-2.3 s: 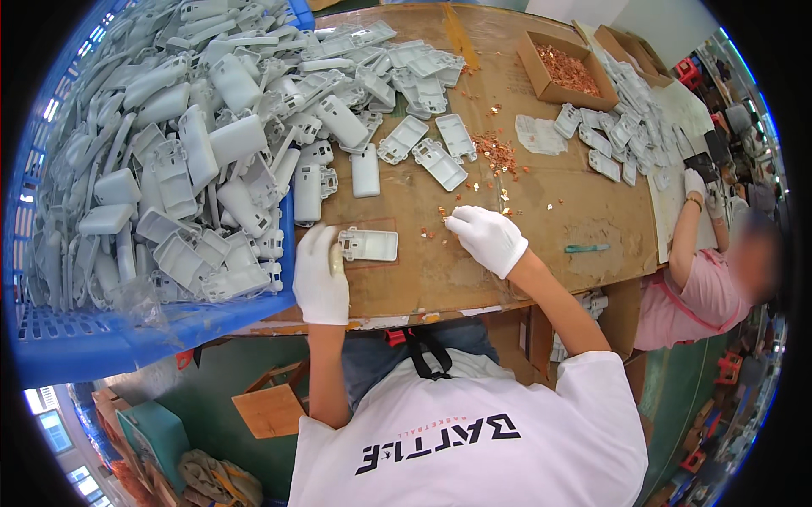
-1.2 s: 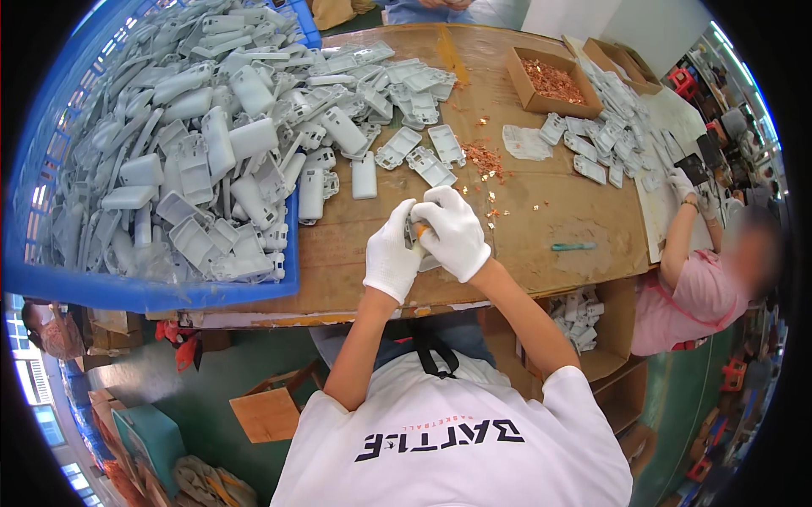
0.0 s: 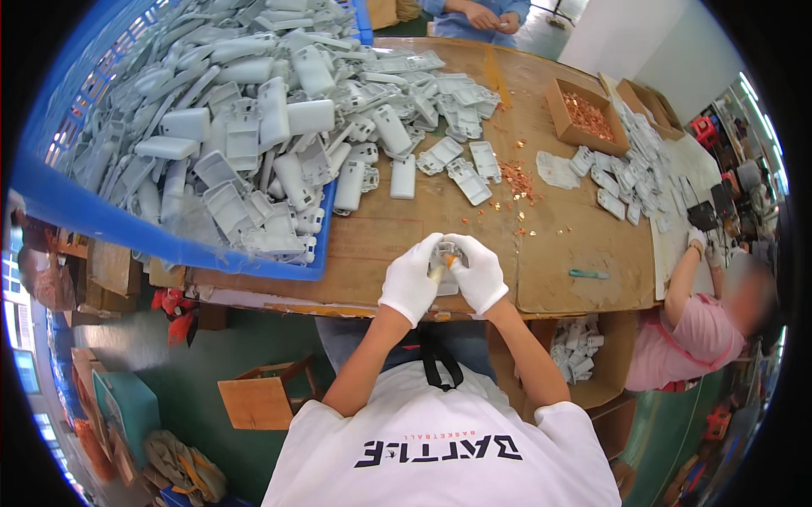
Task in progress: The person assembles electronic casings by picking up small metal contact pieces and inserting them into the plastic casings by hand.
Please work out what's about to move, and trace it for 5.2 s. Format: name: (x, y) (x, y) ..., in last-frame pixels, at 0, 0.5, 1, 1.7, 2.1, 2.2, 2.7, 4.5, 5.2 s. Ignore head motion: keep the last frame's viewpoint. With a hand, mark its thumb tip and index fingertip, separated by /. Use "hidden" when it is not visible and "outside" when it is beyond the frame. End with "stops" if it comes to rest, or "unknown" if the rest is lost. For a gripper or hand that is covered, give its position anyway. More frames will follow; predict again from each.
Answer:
white plastic casing: (445, 269) (427, 264) (416, 258) (419, 245) (610, 179) (627, 167) hidden hidden hidden
white plastic casing: (403, 176) (403, 176) (403, 176) (403, 176) (403, 176) (403, 176) (403, 176) (400, 196) (424, 206)
left hand: (435, 266)/(437, 236) (416, 252)/(417, 236) (402, 241)/(401, 233) (410, 227)/(408, 219) (379, 223)/(366, 184) (385, 229)/(375, 189) (395, 231)/(389, 198) (403, 208)/(407, 201) (415, 217)/(426, 192)
right hand: (452, 257)/(446, 238) (433, 245)/(429, 240) (419, 238)/(409, 231) (426, 244)/(418, 222) (610, 176)/(606, 177) (626, 177)/(627, 177) (535, 155)/(526, 145) (524, 162)/(519, 161) (526, 156)/(523, 155)

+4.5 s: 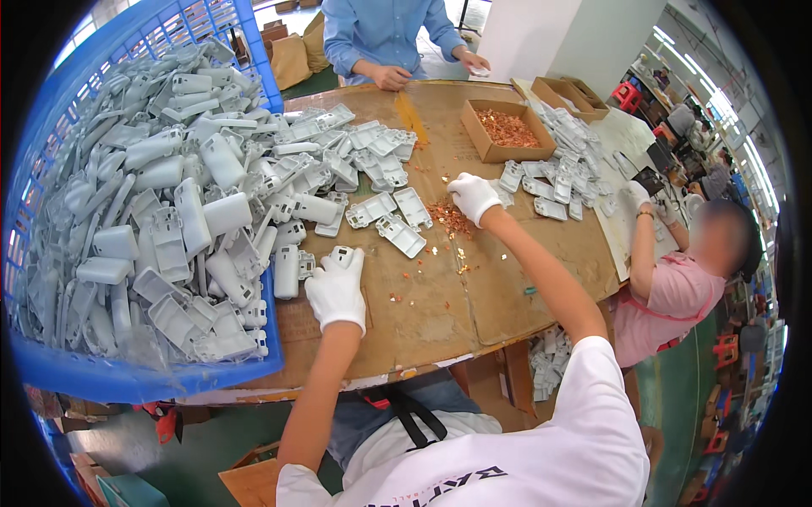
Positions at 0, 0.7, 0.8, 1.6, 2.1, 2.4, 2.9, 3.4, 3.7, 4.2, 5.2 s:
white plastic casing: (339, 264) (365, 266) (366, 257) (442, 319) (477, 361) (514, 373) (527, 392) (519, 398) (508, 406) (473, 403) (461, 396)
left hand: (345, 273)/(347, 265) (359, 278)/(365, 251) (362, 277)/(362, 253) (439, 321)/(423, 291) (475, 357)/(481, 332) (504, 369)/(524, 348) (523, 389)/(541, 373) (521, 385)/(527, 376) (507, 389)/(512, 384) (476, 389)/(476, 380) (464, 382)/(464, 376)
right hand: (455, 193)/(450, 193) (456, 188)/(452, 187) (455, 196)/(450, 194) (457, 320)/(458, 309) (479, 353)/(486, 349) (512, 358)/(515, 344) (529, 374)/(522, 367) (525, 382)/(525, 375) (509, 388)/(510, 385) (472, 390)/(472, 382) (463, 386)/(461, 377)

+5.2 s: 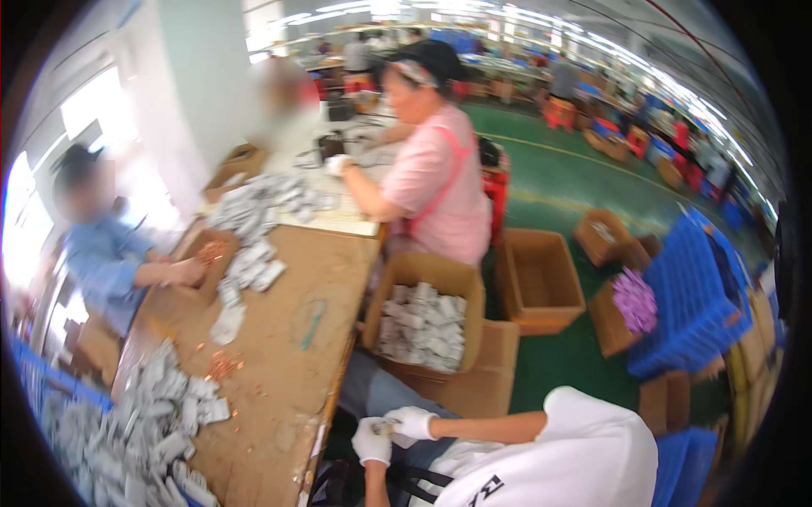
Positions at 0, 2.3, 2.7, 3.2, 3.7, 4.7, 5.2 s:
white plastic casing: (396, 435) hidden hidden (298, 317) hidden hidden hidden
left hand: (386, 425)/(381, 422) (369, 405)/(370, 397) (365, 405)/(364, 402) (381, 475)/(383, 463) outside (212, 402)/(207, 404) (214, 411)/(191, 412)
right hand: (389, 428)/(383, 423) (371, 422)/(364, 413) (378, 419)/(372, 413) (312, 330)/(296, 318) (237, 334)/(229, 335) (264, 349)/(257, 352) (249, 343)/(250, 345)

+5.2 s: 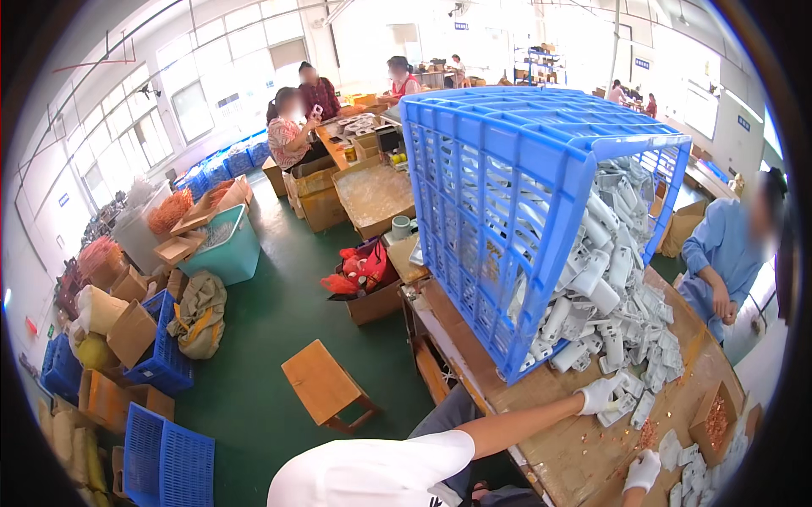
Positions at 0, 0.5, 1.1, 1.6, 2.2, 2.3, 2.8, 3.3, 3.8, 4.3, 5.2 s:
white plastic casing: (617, 407) (608, 415) (619, 398) (616, 407) (615, 400) (617, 399) (613, 407) (611, 410) (599, 397) (607, 398) (609, 441)
left hand: (617, 406)/(625, 378) (602, 415)/(617, 397) (614, 407)/(627, 386) (619, 410)/(627, 390) (619, 406)/(627, 385) (617, 408)/(627, 384) (612, 408)/(623, 391) (611, 407)/(617, 394) (603, 376)/(607, 369) (604, 380)/(615, 369) (613, 420)/(620, 415)
right hand: (641, 461)/(639, 462) (627, 462)/(629, 457) (633, 464)/(636, 462) (629, 406)/(631, 402) (624, 397)/(626, 393) (626, 395)/(631, 390) (622, 402)/(627, 398) (617, 402)/(622, 399) (609, 384)/(610, 385) (609, 390)/(605, 387) (608, 442)/(624, 426)

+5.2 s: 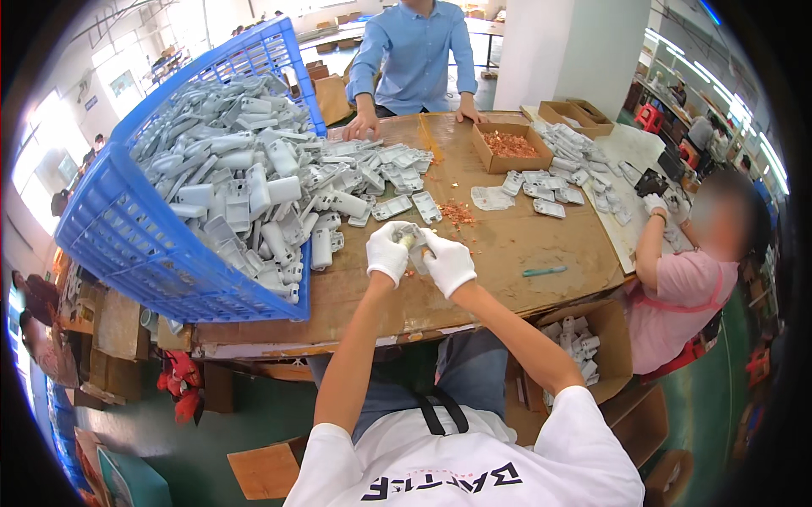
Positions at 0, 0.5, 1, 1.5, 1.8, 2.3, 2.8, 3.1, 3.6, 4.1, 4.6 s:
white plastic casing: (416, 251) (533, 193) hidden hidden hidden hidden hidden hidden hidden hidden hidden
white plastic casing: (321, 248) (321, 248) (322, 235) (337, 241) (359, 247) (396, 253) (403, 249) (401, 249) (404, 248) (405, 258) (400, 261)
left hand: (410, 237)/(410, 228) (348, 268)/(332, 246) (320, 252)/(321, 240) (325, 269)/(328, 249) (347, 266)/(342, 229) (398, 268)/(383, 235) (404, 263)/(390, 238) (405, 260)/(393, 236) (407, 258)/(397, 233) (404, 261)/(401, 249) (400, 269)/(390, 251)
right hand: (426, 250)/(420, 229) (536, 192)/(534, 194) (462, 201)/(455, 203) (459, 208)/(454, 207) (471, 209)/(464, 208) (475, 207)/(473, 203) (412, 247)/(407, 243) (411, 246)/(407, 245) (409, 245)/(411, 237) (415, 256)/(419, 249) (411, 258)/(404, 253)

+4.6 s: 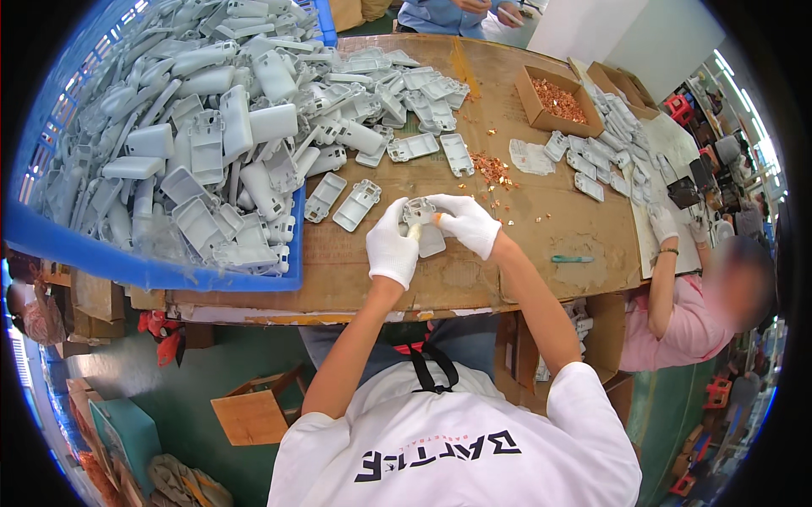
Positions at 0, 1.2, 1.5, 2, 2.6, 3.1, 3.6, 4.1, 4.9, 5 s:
white plastic casing: (424, 227) (393, 181) (399, 175) (436, 229) (468, 219) (464, 219) (451, 237) (443, 232) (452, 226) (455, 222)
left hand: (415, 226)/(405, 201) (412, 181)/(406, 182) (398, 181)/(398, 159) (436, 229)/(436, 200) (467, 222)/(459, 185) (466, 220)/(459, 187) (448, 227)/(450, 206) (439, 214)/(443, 200) (443, 208)/(446, 198) (454, 204)/(455, 191)
right hand: (433, 217)/(423, 206) (523, 178)/(519, 170) (510, 182)/(508, 180) (501, 182)/(501, 180) (486, 200)/(485, 193) (469, 205)/(470, 193) (460, 221)/(457, 211) (456, 217)/(448, 204) (459, 223)/(458, 200) (466, 219)/(465, 197)

